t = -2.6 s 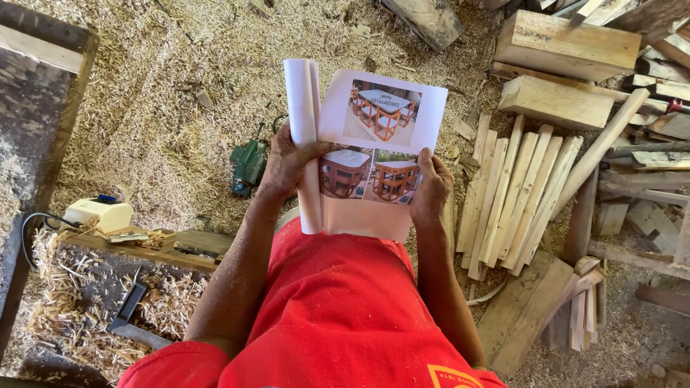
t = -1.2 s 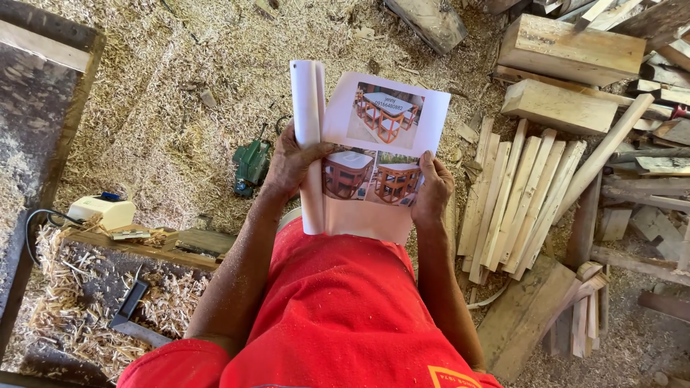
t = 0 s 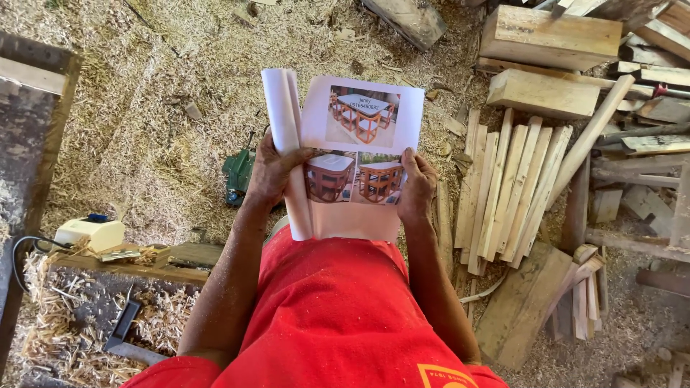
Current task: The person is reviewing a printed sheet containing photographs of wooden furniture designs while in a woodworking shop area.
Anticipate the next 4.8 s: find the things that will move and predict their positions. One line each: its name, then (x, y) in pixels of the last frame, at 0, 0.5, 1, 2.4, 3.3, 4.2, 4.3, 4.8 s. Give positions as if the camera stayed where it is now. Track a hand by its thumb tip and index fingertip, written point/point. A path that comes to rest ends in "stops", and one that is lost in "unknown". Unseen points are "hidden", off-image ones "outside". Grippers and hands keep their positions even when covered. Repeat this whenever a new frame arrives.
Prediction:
printed paper sheets with furniture photos: (345, 154) (346, 154) (336, 188) (344, 159) (375, 123) (356, 162) (354, 162) (350, 163)
left hand: (310, 152)/(300, 129) (311, 153)/(302, 131) (307, 175)/(302, 154) (313, 149)/(305, 133) (340, 120)/(338, 102) (322, 159)/(315, 137) (320, 158)/(313, 139) (318, 159)/(309, 136)
right hand: (411, 150)/(400, 154) (411, 151)/(400, 155) (394, 175)/(383, 177) (406, 153)/(389, 157) (443, 134)/(428, 139) (422, 156)/(409, 160) (418, 155)/(407, 164) (414, 157)/(403, 164)

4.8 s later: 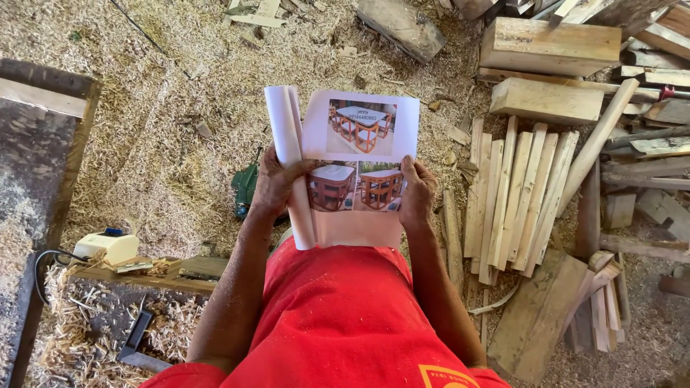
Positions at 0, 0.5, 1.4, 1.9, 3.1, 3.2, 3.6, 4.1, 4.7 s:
left hand: (312, 162)/(303, 141) (312, 161)/(304, 141) (314, 165)/(306, 148) stops

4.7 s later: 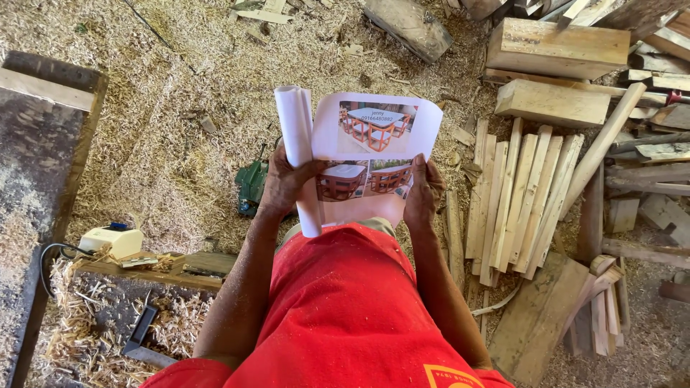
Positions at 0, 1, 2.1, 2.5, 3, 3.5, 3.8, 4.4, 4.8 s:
printed paper sheets with furniture photos: (356, 160) (328, 129) (348, 125) (348, 127) (347, 125) (342, 128) stops
left hand: (321, 164)/(314, 147) (304, 150)/(287, 138) (312, 148)/(298, 135) (312, 150)/(299, 136) (309, 150)/(298, 137) stops
right hand: (420, 158)/(412, 169) (396, 153)/(391, 149) (431, 152)/(426, 154) (433, 152)/(425, 153) (431, 151)/(423, 150) (429, 155)/(420, 153) stops

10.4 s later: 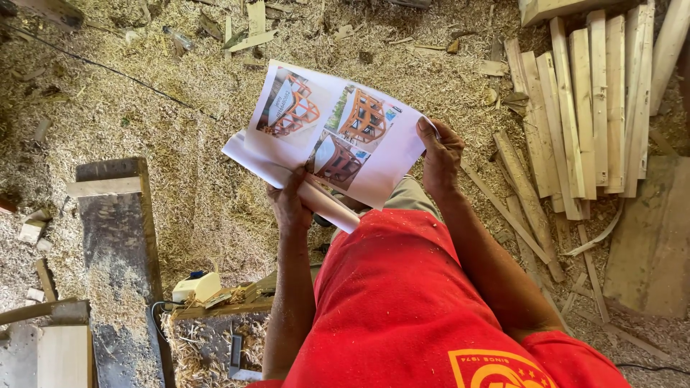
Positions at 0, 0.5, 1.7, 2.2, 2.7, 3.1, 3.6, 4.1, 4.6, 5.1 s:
printed paper sheets with furniture photos: (323, 139) (327, 140) (334, 142) (334, 142) (336, 142) (325, 146) (324, 168) (334, 164) (338, 166) (346, 162)
left hand: (301, 170)/(287, 163) (303, 171)/(292, 161) (307, 173)/(301, 163) (308, 172)/(305, 166) (310, 173)/(304, 167) (281, 164)/(274, 147) (265, 182)/(256, 152) (270, 154)/(267, 140) (279, 158)/(268, 146) (285, 154)/(279, 143)
right hand: (422, 122)/(417, 124) (425, 123)/(419, 126) (440, 123)/(437, 124) (439, 122)/(437, 124) (441, 123)/(438, 126) (414, 167)/(410, 162) (398, 101)/(394, 113) (412, 96)/(405, 99) (414, 104)/(408, 108) (413, 99)/(412, 115)

